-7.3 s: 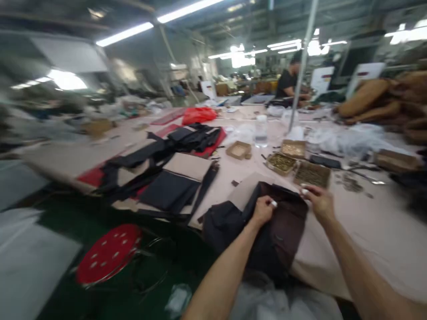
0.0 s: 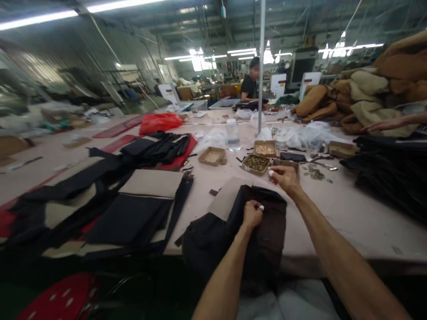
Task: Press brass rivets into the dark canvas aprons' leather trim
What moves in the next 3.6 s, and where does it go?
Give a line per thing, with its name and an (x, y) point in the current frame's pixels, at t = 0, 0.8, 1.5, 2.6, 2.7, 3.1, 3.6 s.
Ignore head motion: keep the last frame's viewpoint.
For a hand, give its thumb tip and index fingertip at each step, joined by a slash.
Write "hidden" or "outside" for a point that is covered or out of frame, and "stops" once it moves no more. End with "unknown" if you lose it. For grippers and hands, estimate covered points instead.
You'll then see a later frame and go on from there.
dark canvas apron with brown trim and beige panel: (235, 231) (240, 233) (241, 234) (238, 226) (240, 222) (241, 218) (241, 217)
small brass rivet piece: (270, 169) (272, 210) (274, 212) (267, 206) (269, 204) stops
left hand: (263, 212)/(264, 211) (265, 211)/(266, 211) (269, 212)/(269, 211) (267, 205)/(265, 206) stops
right hand: (272, 173)/(270, 172) (279, 212)/(276, 208) (279, 213)/(276, 210) (273, 207)/(272, 208) (273, 206)/(271, 206) stops

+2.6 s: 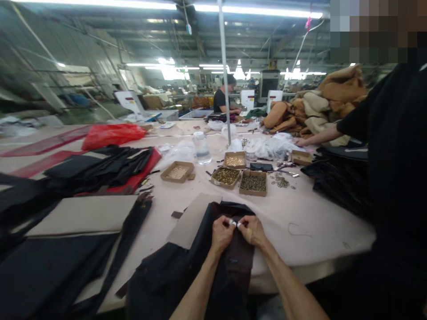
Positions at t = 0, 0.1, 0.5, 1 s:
dark canvas apron with brown trim and beige panel: (204, 253) (205, 248) (207, 242) (207, 242)

